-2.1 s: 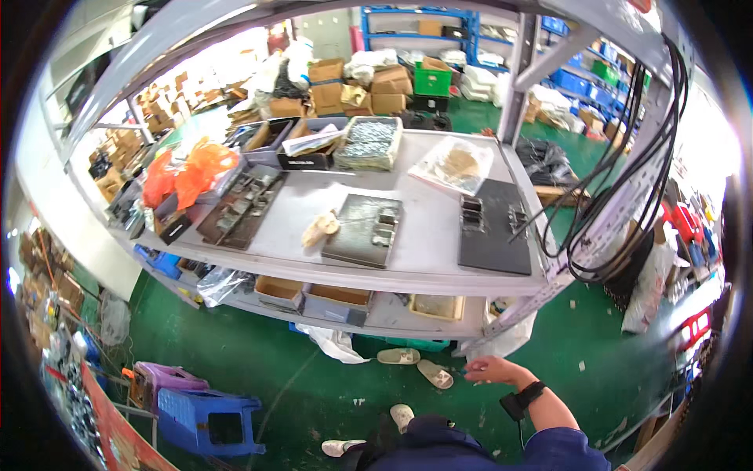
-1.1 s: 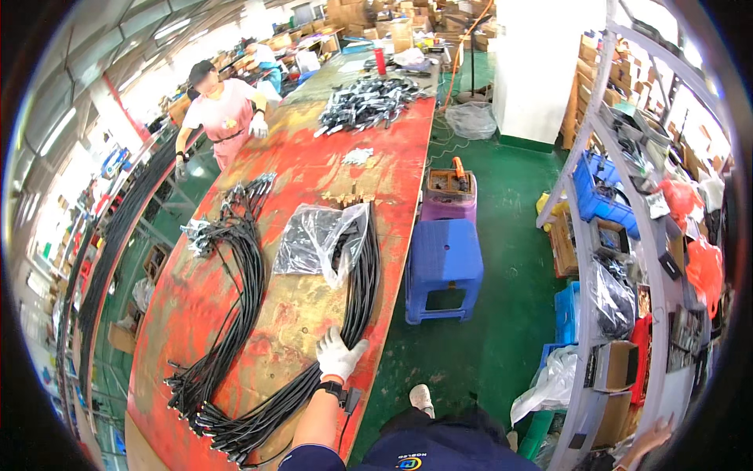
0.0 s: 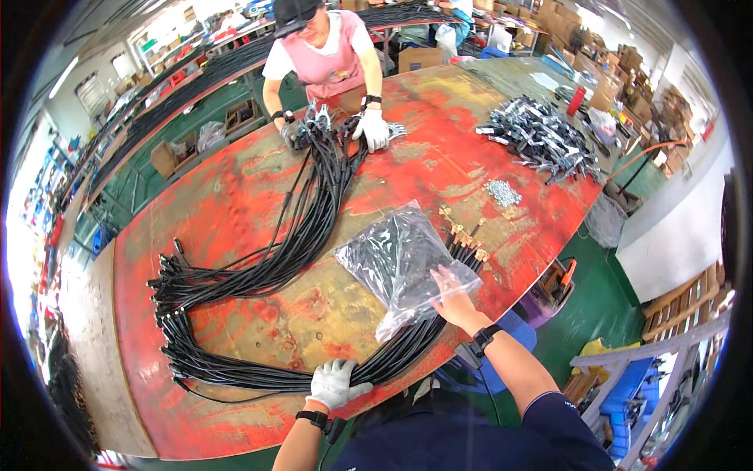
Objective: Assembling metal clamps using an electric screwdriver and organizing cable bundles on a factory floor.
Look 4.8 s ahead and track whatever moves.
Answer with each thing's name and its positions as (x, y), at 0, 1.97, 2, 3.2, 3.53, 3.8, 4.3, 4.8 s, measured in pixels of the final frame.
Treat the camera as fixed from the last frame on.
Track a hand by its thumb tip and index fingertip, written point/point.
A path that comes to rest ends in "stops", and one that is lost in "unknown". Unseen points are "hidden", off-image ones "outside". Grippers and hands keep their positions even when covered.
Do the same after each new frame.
black cable bundle with copper lugs: (294, 382) (375, 340) (375, 340) (381, 359) stops
clear plastic bag of black sleeves: (404, 264) (418, 187) (419, 186) (410, 187) stops
handful of black rubber sleeves: hidden hidden hidden hidden hidden (440, 223) (471, 203) (463, 207)
left hand: (371, 388)/(352, 362) (434, 240)/(415, 208) (435, 243)/(415, 209) (450, 324)/(428, 297) (450, 322)/(433, 310) stops
right hand: (432, 299)/(434, 271) (449, 220)/(441, 207) (450, 220)/(441, 208) (457, 215)/(451, 209) (444, 225)/(439, 226) (446, 229)/(441, 224) (455, 185)/(451, 191) (430, 224)/(429, 224)

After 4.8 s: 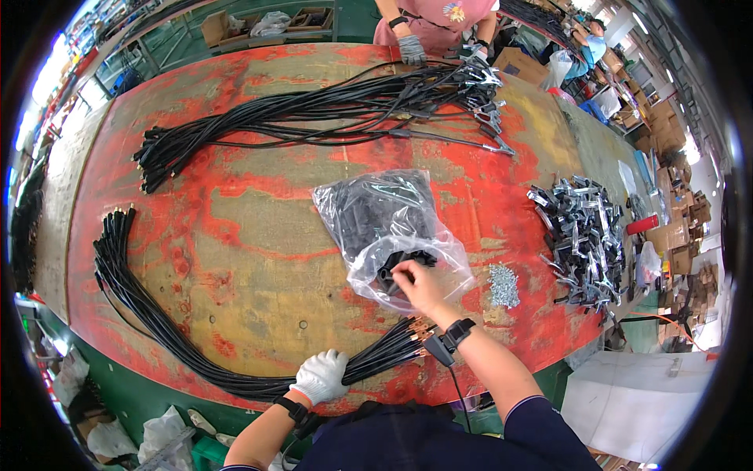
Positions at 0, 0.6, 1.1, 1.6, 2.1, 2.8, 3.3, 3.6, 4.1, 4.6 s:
handful of black rubber sleeves: (442, 288) (430, 282) (423, 301) (427, 288) (424, 285) (420, 282) (411, 286) (435, 289) (441, 271) (419, 276)
right hand: (396, 275)/(396, 272) (423, 272)/(424, 261) (416, 289)/(415, 272) (412, 286)/(411, 280) (395, 288)/(393, 280) (405, 286)/(413, 279) (406, 293)/(408, 274) (418, 287)/(414, 276) (427, 270)/(433, 270) (404, 285)/(414, 275)

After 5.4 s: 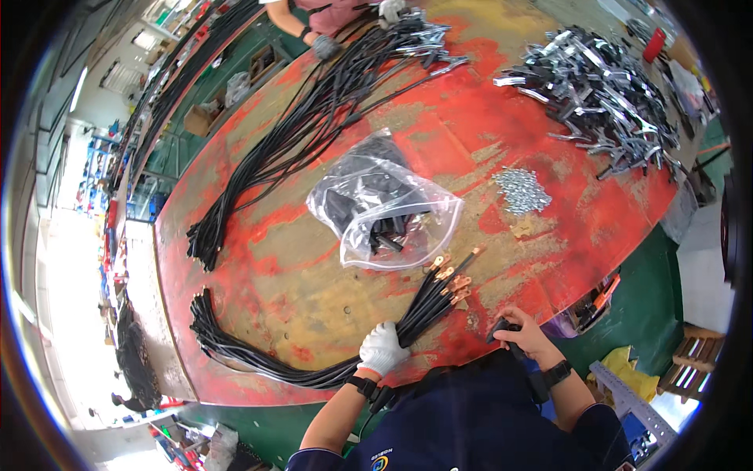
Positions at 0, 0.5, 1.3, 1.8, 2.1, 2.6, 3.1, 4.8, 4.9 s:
black cable bundle with copper lugs: (333, 377) (334, 371) (314, 396) (325, 390) (331, 387) (335, 387) (330, 388) stops
handful of black rubber sleeves: (506, 333) (502, 331) (363, 377) (428, 378) (455, 343) (423, 325) (403, 342) (440, 308) (438, 308)
left hand: (407, 349)/(392, 328) (405, 341)/(394, 326) (352, 372)/(353, 346) (352, 373)/(354, 358) (354, 370)/(355, 358) (361, 375)/(360, 359) (362, 367)/(362, 353) (365, 372)/(361, 361) (365, 372)/(362, 361)
right hand: (496, 334)/(498, 317) (487, 335)/(486, 315) (346, 380)/(336, 351) (417, 376)/(425, 348) (451, 338)/(463, 305) (422, 314)/(431, 281) (384, 355)/(389, 327) (428, 308)/(435, 276) (424, 312)/(426, 281)

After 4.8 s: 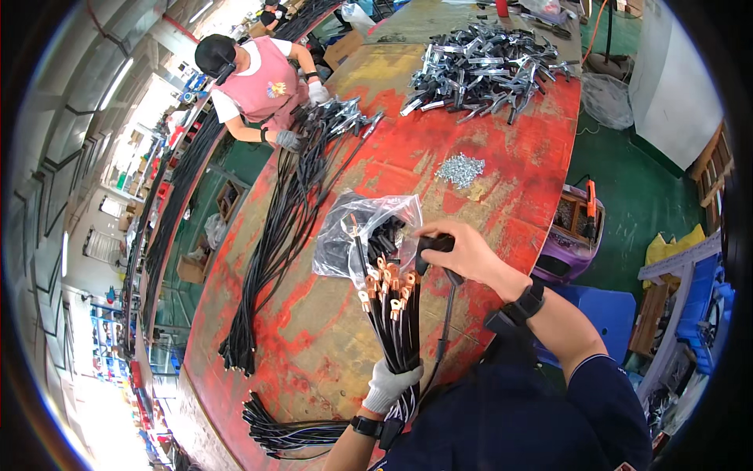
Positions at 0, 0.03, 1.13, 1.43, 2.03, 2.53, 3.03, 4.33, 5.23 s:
handful of black rubber sleeves: (437, 251) (435, 252) (446, 274) (451, 279) (427, 350) (441, 262) (420, 261) hidden (419, 269)
right hand: (428, 256)/(418, 230) (427, 261)/(414, 237) (429, 273)/(427, 266) (435, 288)/(427, 279) (422, 362)/(420, 349) (436, 257)/(429, 242) (414, 257)/(409, 227) (461, 317)/(466, 302) (417, 245)/(406, 238)

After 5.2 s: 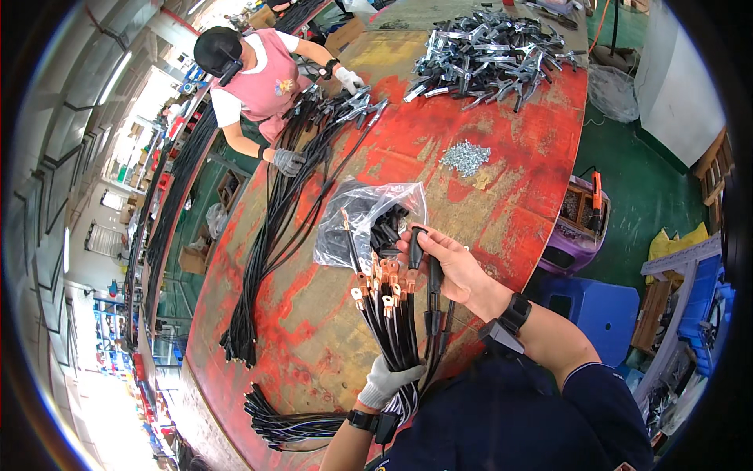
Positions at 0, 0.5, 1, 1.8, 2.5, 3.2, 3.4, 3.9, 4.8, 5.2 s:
black cable bundle with copper lugs: (405, 400) (406, 399) (407, 398) (405, 395) (405, 397) (411, 394) (408, 390) (381, 403) (375, 400) (370, 399)
handful of black rubber sleeves: (425, 259) (444, 262) (440, 271) (459, 267) (440, 265) (437, 327) hidden hidden hidden hidden
handful of black rubber sleeves: hidden hidden hidden hidden hidden hidden hidden hidden (390, 246) (400, 234)
right hand: (423, 234)/(411, 227) (436, 253)/(421, 234) (441, 276)/(437, 256) (446, 281)/(435, 265) (444, 261)/(437, 206) (439, 344)/(433, 325) (470, 329)/(479, 317) (396, 263)/(394, 265) (400, 247)/(396, 247) (401, 240)/(396, 237)

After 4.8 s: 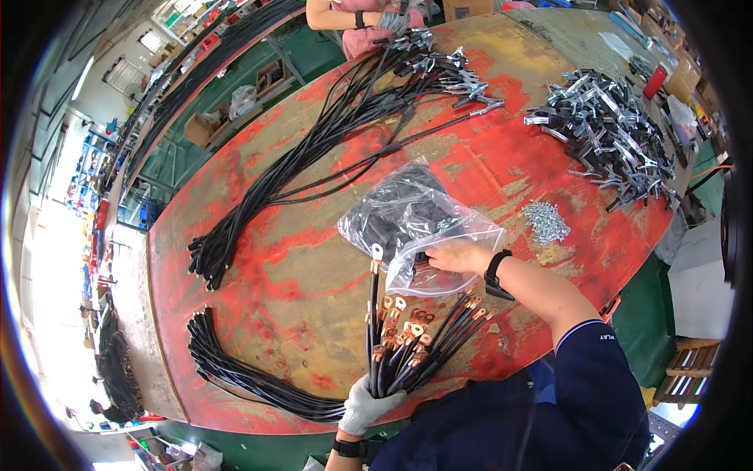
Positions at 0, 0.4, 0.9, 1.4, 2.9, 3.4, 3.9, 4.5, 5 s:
black cable bundle with copper lugs: (338, 410) (334, 408) (334, 408) (334, 407) (368, 426) stops
clear plastic bag of black sleeves: (416, 226) (414, 225) (417, 228) (414, 228) (432, 249) stops
handful of black rubber sleeves: (424, 257) (441, 252) (415, 269) (446, 249) (501, 351) (507, 371) (477, 368) (478, 352) (485, 323)
left hand: (403, 393)/(392, 383) (399, 391)/(390, 383) (399, 391)/(390, 381) (400, 389)/(390, 382) (401, 412)/(398, 396) (405, 411)/(404, 401) (407, 411)/(405, 398) (398, 399)/(391, 383) (398, 402)/(393, 390)
right hand: (434, 265)/(429, 261) (437, 258)/(435, 252) (425, 272)/(423, 271) (439, 253)/(446, 249) (497, 348)/(498, 318) (493, 377)/(501, 347) (459, 381)/(464, 354) (475, 341)/(470, 327) (496, 305)/(490, 288)

